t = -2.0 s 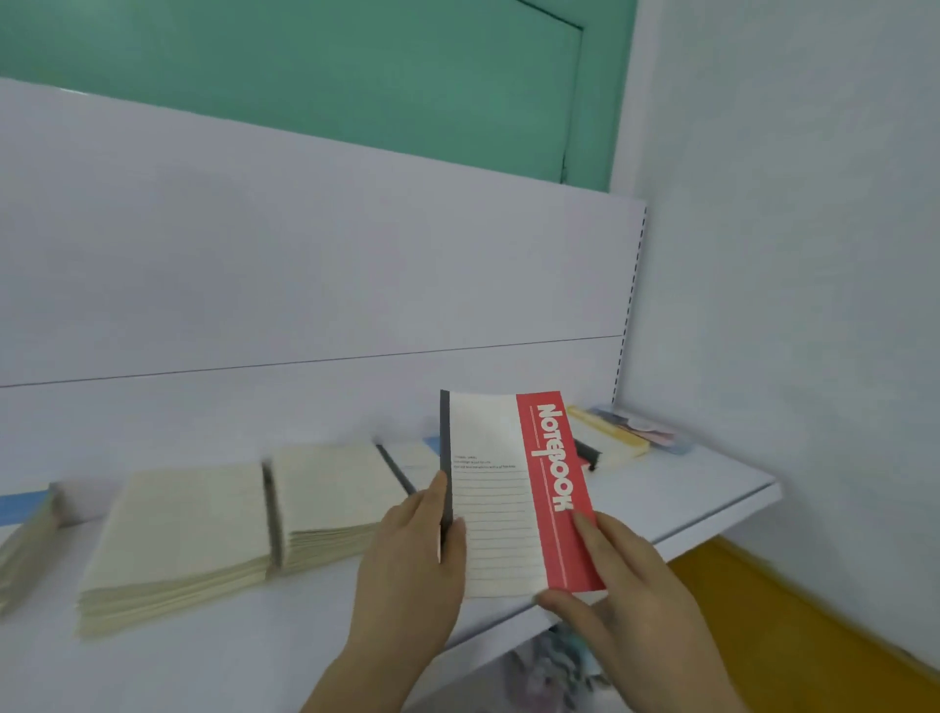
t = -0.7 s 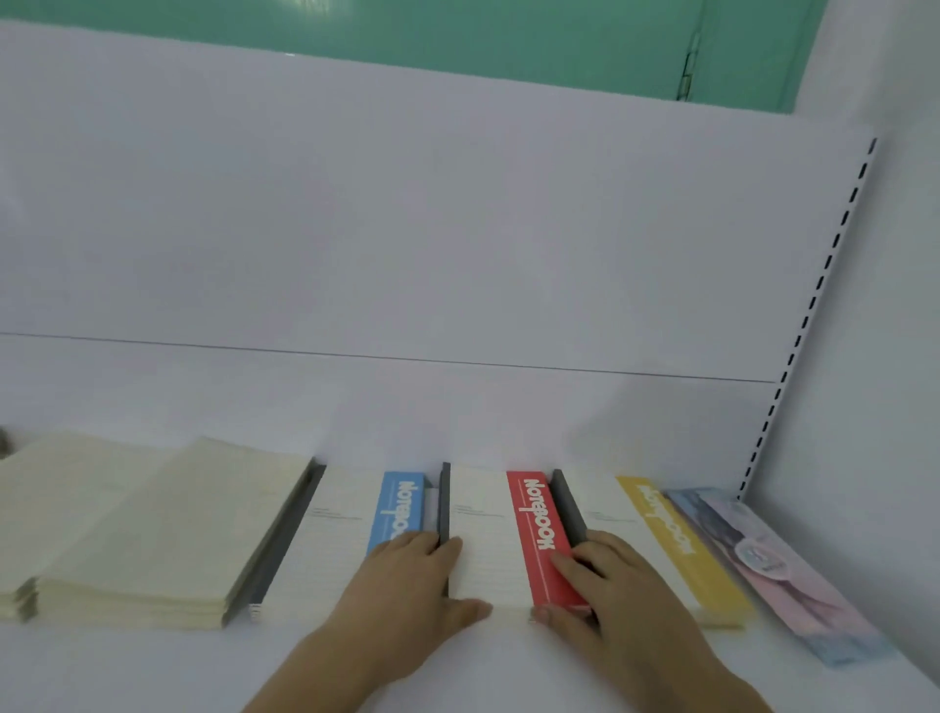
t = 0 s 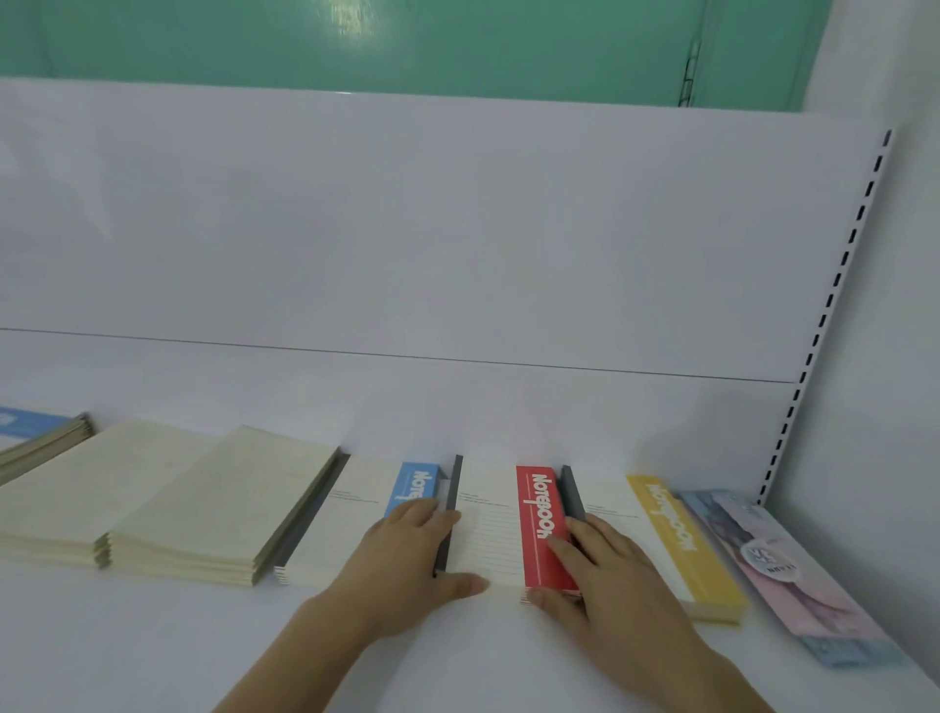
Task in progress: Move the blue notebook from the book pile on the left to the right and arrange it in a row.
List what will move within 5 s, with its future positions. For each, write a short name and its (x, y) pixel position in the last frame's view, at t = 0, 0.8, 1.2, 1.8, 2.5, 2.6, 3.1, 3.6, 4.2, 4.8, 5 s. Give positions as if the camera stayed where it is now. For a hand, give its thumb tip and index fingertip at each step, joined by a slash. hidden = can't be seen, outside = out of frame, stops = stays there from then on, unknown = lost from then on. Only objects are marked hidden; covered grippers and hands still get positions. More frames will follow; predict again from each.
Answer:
blue-striped notebooks: (26, 431) (26, 431) (26, 431) (26, 431) outside outside outside outside outside outside outside
left hand: (486, 572)/(461, 503) outside/(20, 572) outside outside outside outside outside outside outside outside outside
right hand: (533, 581)/(542, 525) (61, 633)/(168, 581) outside outside outside outside outside outside outside outside outside

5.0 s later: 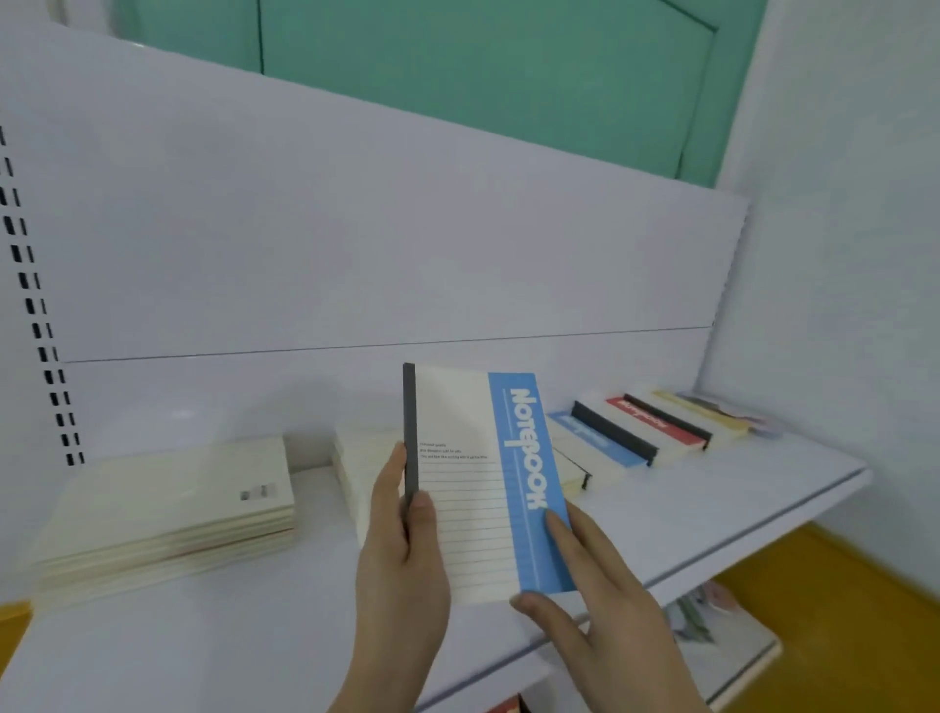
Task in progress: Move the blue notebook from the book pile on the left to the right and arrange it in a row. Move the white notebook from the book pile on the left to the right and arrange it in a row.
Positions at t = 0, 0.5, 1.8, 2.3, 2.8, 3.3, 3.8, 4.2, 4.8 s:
blue-striped notebooks: (485, 482) (717, 487) (588, 443) stops
cream-white notebooks: (169, 492) (169, 492) (169, 492) (169, 492) (169, 492) (169, 492) (169, 492) (169, 492) (204, 505)
left hand: (417, 491)/(411, 438) (748, 532)/(672, 452) (612, 475)/(562, 452) (607, 475)/(564, 453) (613, 446)/(577, 430) (569, 488)/(512, 471) (353, 594)/(280, 562) (231, 555)/(171, 510) (147, 551)/(116, 509)
right hand: (525, 615)/(541, 503) (786, 565)/(770, 516) (635, 455)/(620, 451) (631, 463)/(618, 455) (641, 455)/(620, 453) (609, 500)/(584, 476) (422, 596)/(401, 507) (273, 520)/(272, 462) (241, 479)/(256, 483)

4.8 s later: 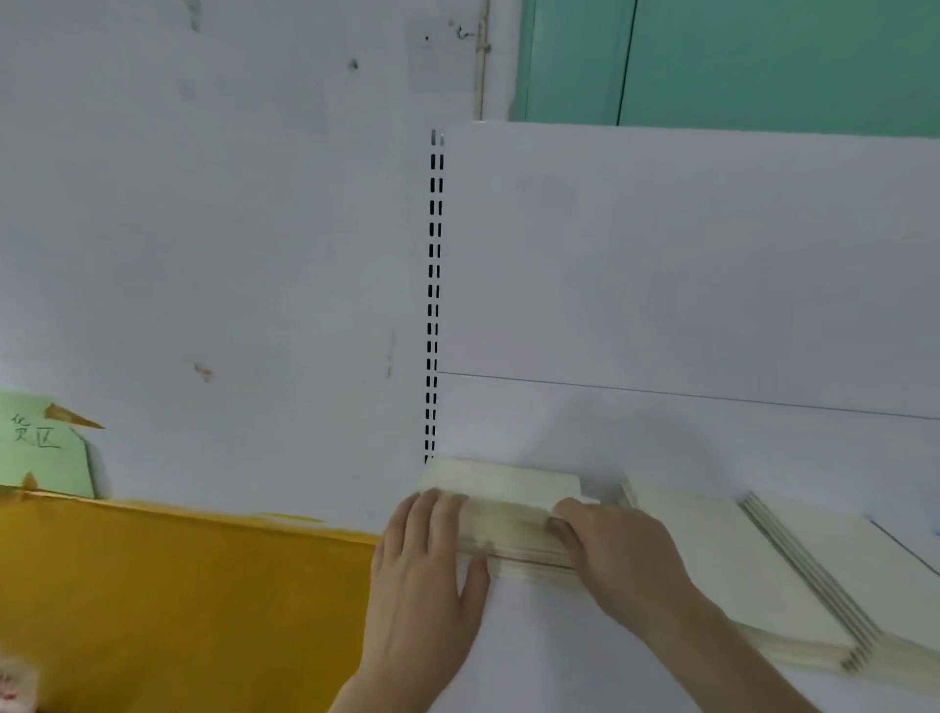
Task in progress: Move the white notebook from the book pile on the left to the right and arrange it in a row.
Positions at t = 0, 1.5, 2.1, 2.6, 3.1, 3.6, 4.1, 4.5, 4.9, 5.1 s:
cream-white notebooks: (504, 515) (440, 484) (566, 506) (740, 566) outside (916, 582) (907, 580) (899, 577) stops
left hand: (481, 550)/(460, 502) (381, 528)/(386, 517) (500, 534)/(521, 545) (674, 581)/(677, 529) (881, 575)/(829, 515) (900, 584)/(831, 530) (887, 574)/(859, 569) (882, 569)/(829, 527) (902, 563)/(841, 534) (848, 559)/(804, 530)
right hand: (555, 509)/(561, 516) (651, 445)/(637, 444) (647, 548)/(626, 553) (858, 640)/(850, 557) outside outside outside outside outside outside/(905, 548)

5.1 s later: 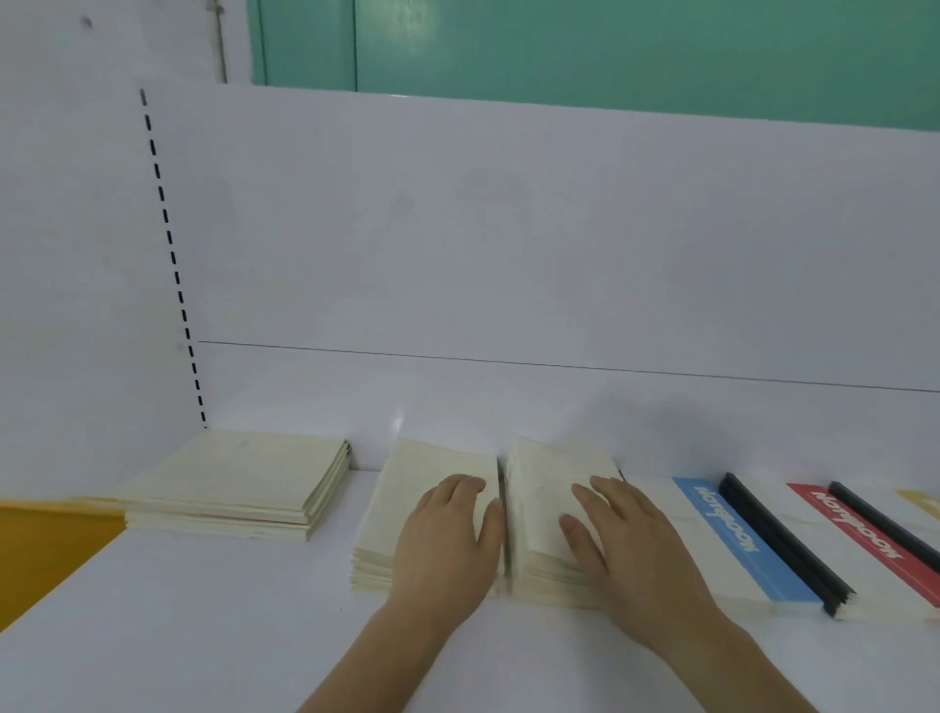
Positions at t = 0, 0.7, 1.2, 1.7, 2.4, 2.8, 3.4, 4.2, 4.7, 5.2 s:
cream-white notebooks: (238, 472) (238, 472) (232, 468) (163, 426) (137, 443) (145, 435) (215, 434) (430, 499) (418, 495) (420, 494)
left hand: (494, 492)/(485, 472) (184, 522)/(185, 472) (154, 494)/(169, 467) (131, 461)/(139, 426) (50, 469)/(58, 427) (119, 452)/(121, 412) (183, 442)/(186, 400) (385, 493)/(379, 498) (410, 561)/(401, 469) (403, 560)/(401, 470)
right hand: (575, 515)/(573, 483) (251, 516)/(282, 471) (235, 496)/(272, 513) (120, 537)/(142, 492) (280, 464)/(285, 474) (157, 496)/(189, 455) (224, 513)/(263, 455) (459, 531)/(488, 525) (447, 571)/(453, 515) (439, 566)/(449, 503)

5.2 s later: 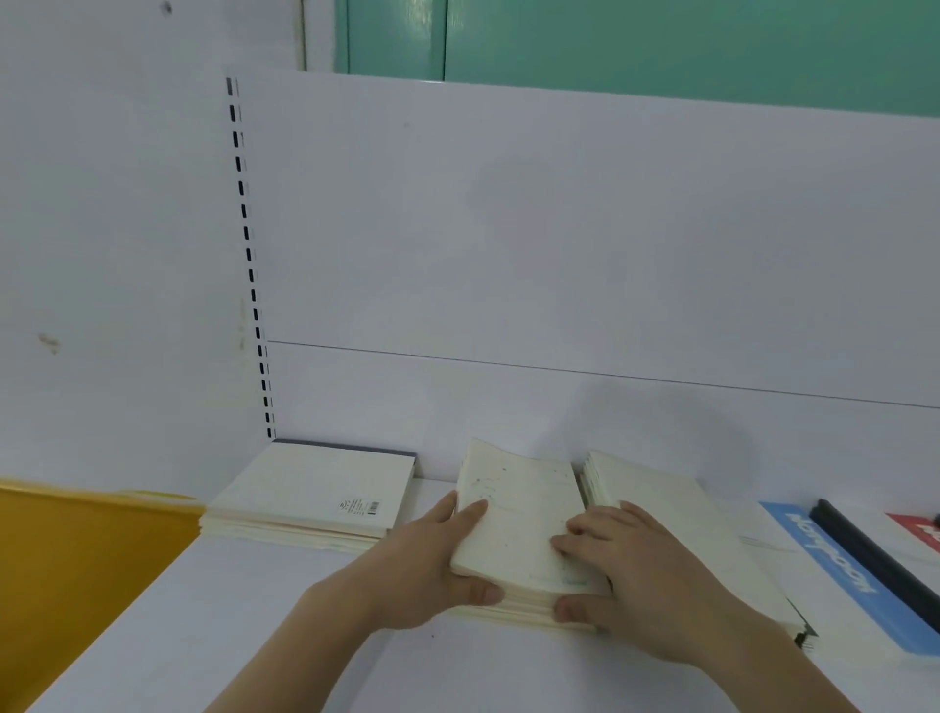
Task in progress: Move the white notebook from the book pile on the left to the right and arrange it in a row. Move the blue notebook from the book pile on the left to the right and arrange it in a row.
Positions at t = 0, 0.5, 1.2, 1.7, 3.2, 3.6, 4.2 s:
blue-striped notebooks: (316, 487) (316, 487) (360, 436) (325, 442) (408, 488) (637, 595) outside
left hand: (504, 589)/(487, 487) (337, 514)/(324, 487) (220, 481)/(168, 417) (196, 472)/(197, 443) (274, 508)/(300, 474) (530, 630)/(515, 521) outside
right hand: (547, 599)/(543, 526) (394, 522)/(397, 483) (349, 460)/(355, 475) (364, 465)/(354, 447) (428, 537)/(413, 506) outside/(760, 660) outside

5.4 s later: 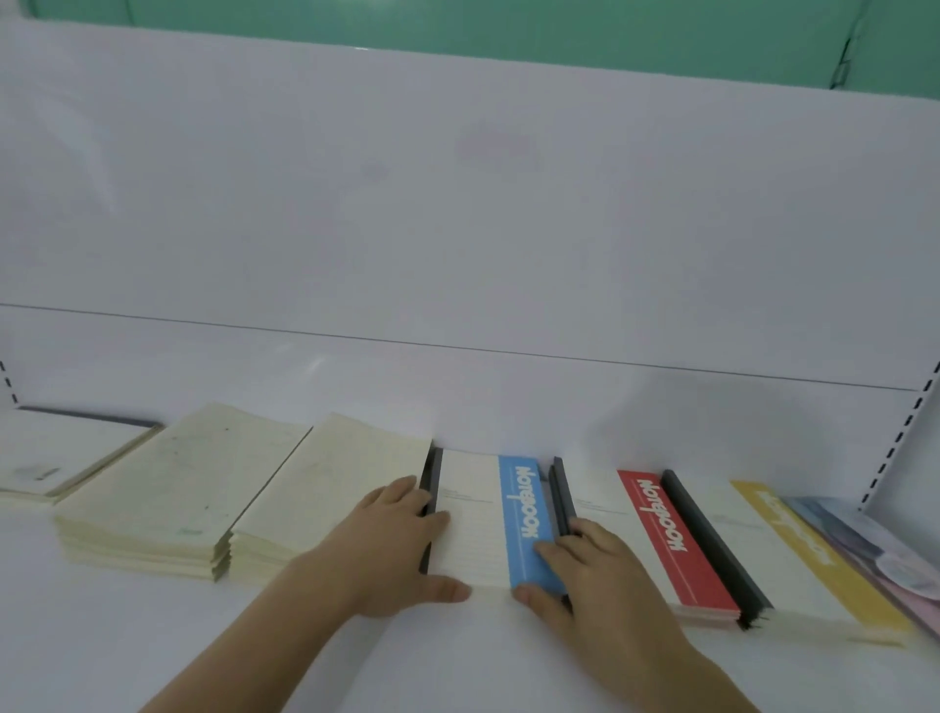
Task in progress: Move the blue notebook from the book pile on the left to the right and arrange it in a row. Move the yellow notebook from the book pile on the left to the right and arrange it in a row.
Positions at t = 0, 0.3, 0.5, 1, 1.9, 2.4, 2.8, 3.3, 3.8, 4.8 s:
blue-striped notebooks: (492, 522) (492, 523) (491, 522) (492, 497) stops
yellow-striped notebooks: (62, 450) (62, 450) (62, 450) (62, 450) (62, 450) (62, 450) (45, 436) outside outside outside
left hand: (467, 586)/(449, 507) (464, 586)/(441, 519) (466, 585)/(444, 513) (417, 530)/(405, 495) outside outside outside outside outside outside
right hand: (519, 574)/(546, 566) (523, 570)/(545, 576) (521, 580)/(543, 572) (462, 589)/(486, 551) outside outside/(24, 433) outside outside outside/(29, 484) outside

